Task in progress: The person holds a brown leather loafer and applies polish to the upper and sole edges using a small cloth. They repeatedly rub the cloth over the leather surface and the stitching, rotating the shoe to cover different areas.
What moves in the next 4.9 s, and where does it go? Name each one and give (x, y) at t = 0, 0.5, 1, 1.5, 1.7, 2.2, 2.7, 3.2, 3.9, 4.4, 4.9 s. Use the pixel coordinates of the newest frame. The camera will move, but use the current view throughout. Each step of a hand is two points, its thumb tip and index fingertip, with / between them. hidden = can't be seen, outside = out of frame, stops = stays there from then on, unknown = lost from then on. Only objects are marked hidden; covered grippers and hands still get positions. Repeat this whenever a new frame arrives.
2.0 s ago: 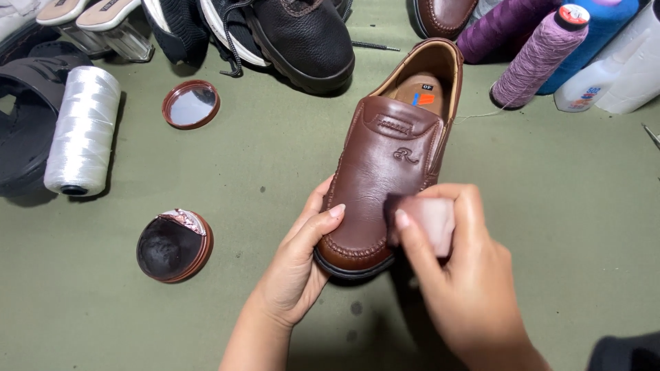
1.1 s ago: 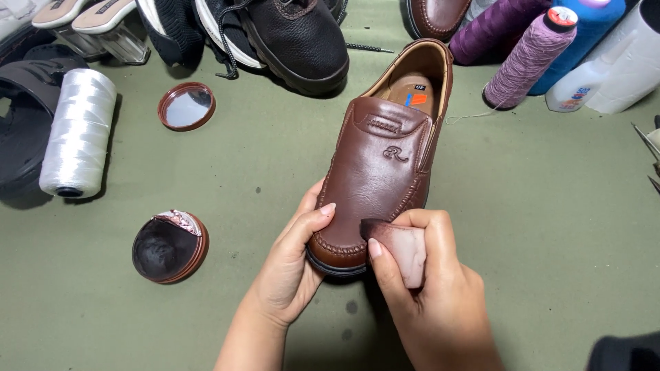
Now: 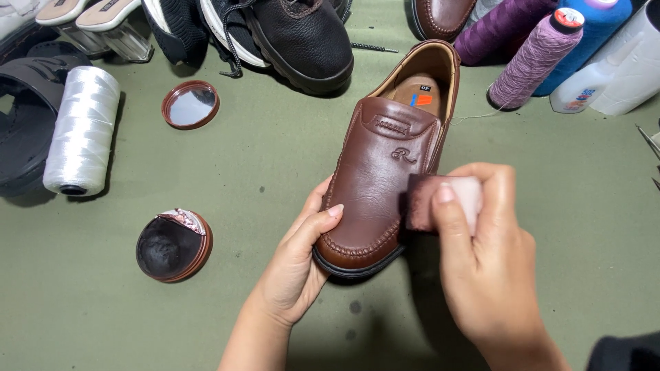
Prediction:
polish-stained sponge pad: (443, 203) (417, 211) (422, 212) (428, 214) (426, 214) (423, 219) (441, 209) (433, 218) (430, 227) stops
open round shoe polish tin: (174, 245) (174, 245) (174, 245) (174, 245) (174, 245) (174, 245) (174, 245) (174, 245) (174, 245) (166, 221) (167, 139)
left hand: (338, 209)/(348, 174) (338, 210)/(348, 175) (344, 211)/(350, 175) (346, 214)/(347, 177) (346, 212)/(349, 176) (341, 213)/(347, 176) (342, 215)/(348, 177) (348, 218)/(349, 178) (268, 295)/(244, 234) (201, 237)/(98, 171) (231, 185)/(119, 120)
right hand: (447, 195)/(454, 188) (413, 201)/(426, 199) (416, 206)/(431, 202) (419, 209)/(438, 198) (416, 210)/(437, 200) (411, 217)/(425, 209) (429, 205)/(443, 200) (427, 212)/(439, 207) (424, 222)/(435, 212) (427, 221)/(435, 210) (423, 221)/(432, 207)

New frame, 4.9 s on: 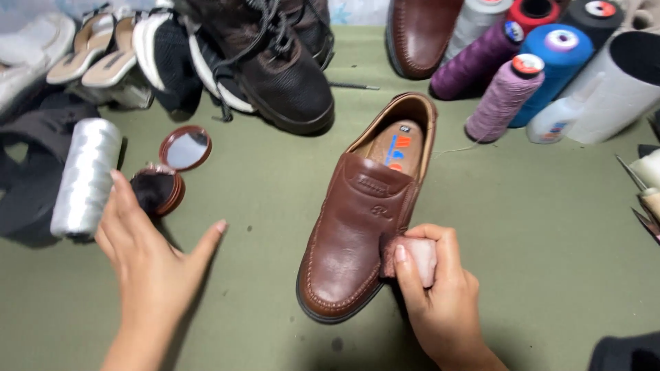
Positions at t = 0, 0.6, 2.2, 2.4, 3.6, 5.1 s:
polish-stained sponge pad: (408, 259) (409, 257) (410, 253) (412, 253) (462, 304) (447, 260)
open round shoe polish tin: (157, 191) (164, 132) (165, 166) stops
left hand: (220, 225)/(115, 175) (192, 141)/(94, 96) (224, 342)/(212, 338) (203, 322)/(221, 331) (425, 314)/(338, 207) (310, 289)/(300, 261)
right hand: (403, 255)/(412, 240) (404, 252)/(410, 240) (404, 248)/(410, 238) (405, 248)/(411, 239) (486, 320)/(354, 207) (463, 280)/(464, 244)

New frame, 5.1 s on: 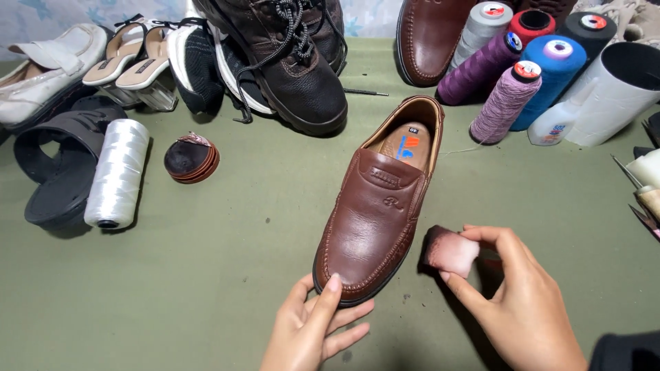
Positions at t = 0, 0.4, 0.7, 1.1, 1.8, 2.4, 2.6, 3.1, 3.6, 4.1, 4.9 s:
brown leather loafer: (377, 203) (383, 196) (385, 199) (395, 203) (393, 190) (397, 187) (401, 185) (401, 188) (402, 186) (398, 185) (397, 182)
polish-stained sponge pad: (451, 251) (470, 241) (465, 243) (467, 246) (458, 219) (404, 205) (396, 220) (421, 189) (406, 246) (425, 204) (375, 207)
left hand: (323, 273)/(313, 250) (338, 247)/(327, 226) (347, 247)/(337, 225) (355, 256)/(348, 234) (356, 251)/(357, 240) (355, 264)/(348, 223) (362, 267)/(352, 224) (369, 276)/(354, 229) (365, 277)/(350, 228) (361, 271)/(351, 228) (362, 271)/(353, 233)
right hand: (466, 269)/(467, 236) (465, 271)/(469, 230) (465, 273)/(474, 227) (463, 277)/(480, 226) (453, 236)/(476, 194) (399, 210)/(403, 182) (388, 225)/(389, 201) (410, 202)/(408, 178) (397, 262)/(384, 243) (417, 202)/(412, 187) (371, 218)/(367, 205)

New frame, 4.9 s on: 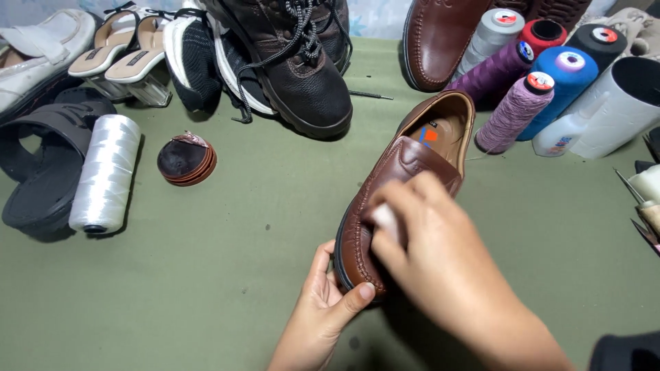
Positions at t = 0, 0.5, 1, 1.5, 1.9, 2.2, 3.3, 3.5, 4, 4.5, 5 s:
polish-stained sponge pad: (384, 218) (394, 289) (441, 213) (423, 235) (423, 210) (437, 168) (452, 328) (472, 307) (428, 184) (440, 197) (389, 229)
left hand: (370, 285)/(357, 242) (371, 289)/(356, 244) (364, 278)/(356, 239) (341, 260)/(354, 241) (344, 261)/(357, 243) (347, 263)/(358, 247) (367, 248)/(349, 205) (363, 256)/(346, 192) (371, 267)/(345, 212) (370, 265)/(343, 210) (357, 273)/(342, 214)
right hand: (380, 230)/(375, 215) (379, 302)/(371, 281) (430, 222)/(425, 202) (413, 249)/(421, 218) (428, 230)/(424, 193) (431, 200)/(430, 155) (459, 347)/(437, 301) (467, 318)/(459, 279) (412, 197)/(414, 176) (418, 210)/(422, 186) (389, 238)/(386, 206)

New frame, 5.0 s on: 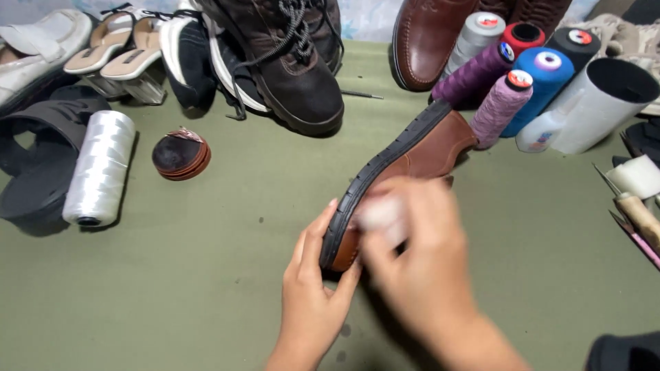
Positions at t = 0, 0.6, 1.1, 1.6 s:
polish-stained sponge pad: (379, 218) (353, 246) (363, 235) (356, 250)
right hand: (379, 228)/(377, 197) (355, 249)/(354, 212) (365, 241)/(360, 207) (356, 263)/(352, 221)

